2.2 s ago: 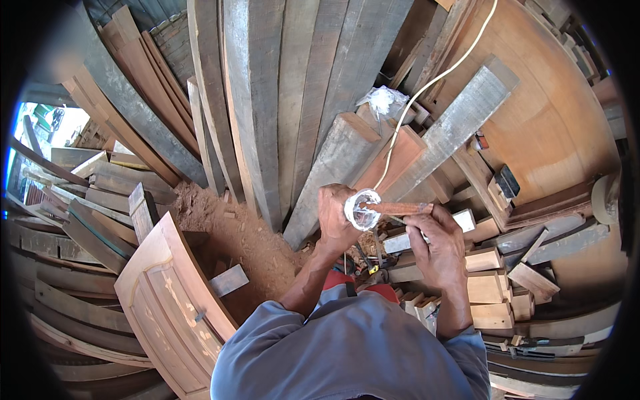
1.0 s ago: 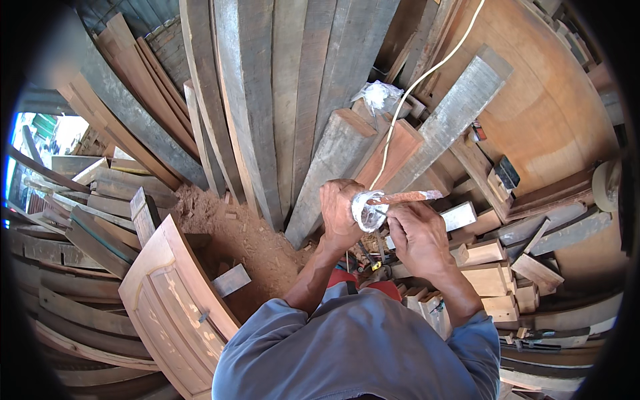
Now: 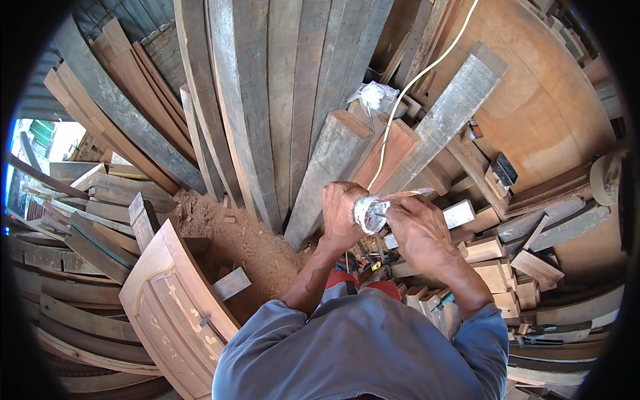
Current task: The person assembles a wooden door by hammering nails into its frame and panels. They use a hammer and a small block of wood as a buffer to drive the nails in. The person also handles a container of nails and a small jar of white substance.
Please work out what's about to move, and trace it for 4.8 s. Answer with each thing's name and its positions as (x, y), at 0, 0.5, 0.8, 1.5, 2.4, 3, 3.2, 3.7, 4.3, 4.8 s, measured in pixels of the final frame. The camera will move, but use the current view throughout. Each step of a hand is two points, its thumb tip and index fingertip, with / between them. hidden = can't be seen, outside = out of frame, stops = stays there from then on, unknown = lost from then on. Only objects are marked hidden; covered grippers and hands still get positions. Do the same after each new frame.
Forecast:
small white glue jar: (370, 214) (371, 211) (375, 209) (372, 207) (378, 207) (385, 218) (386, 220) (379, 223) (373, 226) (370, 222)
flat wooden stick: (403, 195) (405, 194) (411, 192) (399, 183) (404, 180) (408, 191) (409, 192) (400, 200) (397, 227) (383, 221)
thin metal nail: (381, 214) (384, 211) (386, 210) (390, 206) (399, 207) (399, 205) (399, 209) (393, 219) hidden hidden
left hand: (378, 207)/(367, 194) (379, 204)/(369, 192) (381, 205)/(373, 190) (383, 202)/(368, 184) (388, 209)/(375, 191) (389, 228)/(388, 204) (387, 228)/(387, 204) (387, 220)/(382, 204) (391, 213)/(377, 201) (390, 208)/(373, 195)
right hand: (398, 227)/(393, 215) (401, 219)/(396, 206) (404, 222)/(400, 212) (402, 214)/(402, 209) (410, 214)/(410, 210) (420, 216)/(409, 201) (421, 217)/(409, 204) (405, 229)/(410, 224) (385, 248)/(387, 244) (377, 245)/(380, 241)

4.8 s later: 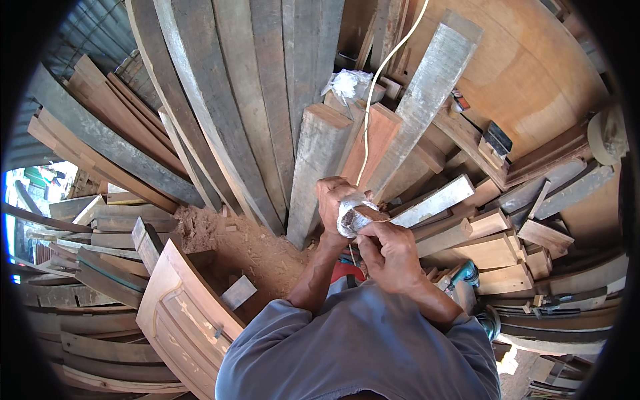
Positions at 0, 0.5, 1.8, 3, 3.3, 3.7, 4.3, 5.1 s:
small white glue jar: (354, 216) (352, 198) (267, 255) (288, 247) (293, 248) (288, 247) (292, 249) (302, 240)
flat wooden stick: (368, 213) (383, 197) (282, 269) (264, 227) (272, 231) (270, 246) (277, 248) (304, 243)
thin metal nail: hidden hidden (261, 265) (272, 261) (275, 263) (271, 264) (290, 260) (292, 260)
left hand: (374, 198)/(352, 188) (355, 200)/(340, 179) (274, 247)/(253, 238) (310, 252)/(284, 230) (312, 254)/(290, 232) (306, 247)/(286, 231) (310, 246)/(291, 232) (313, 232)/(292, 219)
right hand: (362, 240)/(364, 235) (357, 216)/(354, 206) (277, 270)/(273, 262) (287, 260)/(284, 256) (289, 262)/(287, 257) (283, 265)/(282, 260) (299, 252)/(297, 247) (301, 256)/(300, 254)

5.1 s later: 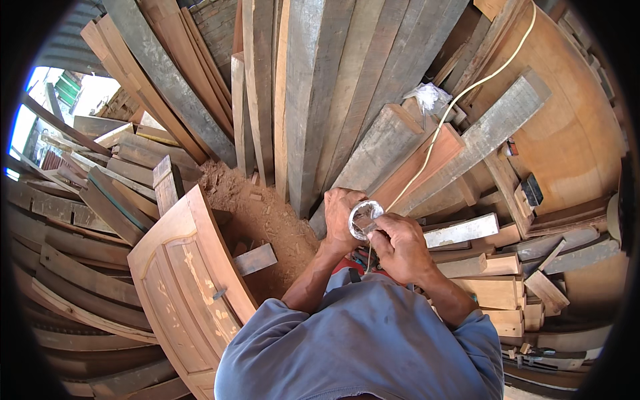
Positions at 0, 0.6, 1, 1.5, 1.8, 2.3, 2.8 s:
small white glue jar: (365, 220) (365, 211) (373, 214) (378, 220) (374, 218) (383, 223) (386, 218)
flat wooden stick: (366, 224) (360, 214) (370, 214) (379, 195) (376, 182) (394, 187) (399, 193)
thin metal nail: (362, 234) (379, 223) (390, 207) (393, 205) (395, 203) (401, 210) (406, 216)
left hand: (376, 217)/(364, 197) (378, 211)/(363, 192) (384, 223)/(375, 193) (386, 237)/(383, 205) (388, 240)/(385, 210) (389, 242)/(388, 212) (390, 229)/(391, 204)
right hand: (372, 233)/(372, 230) (394, 223)/(392, 223) (406, 213)/(401, 203) (405, 217)/(399, 209) (416, 216)/(405, 204) (409, 219)/(406, 210) (415, 220)/(413, 212)

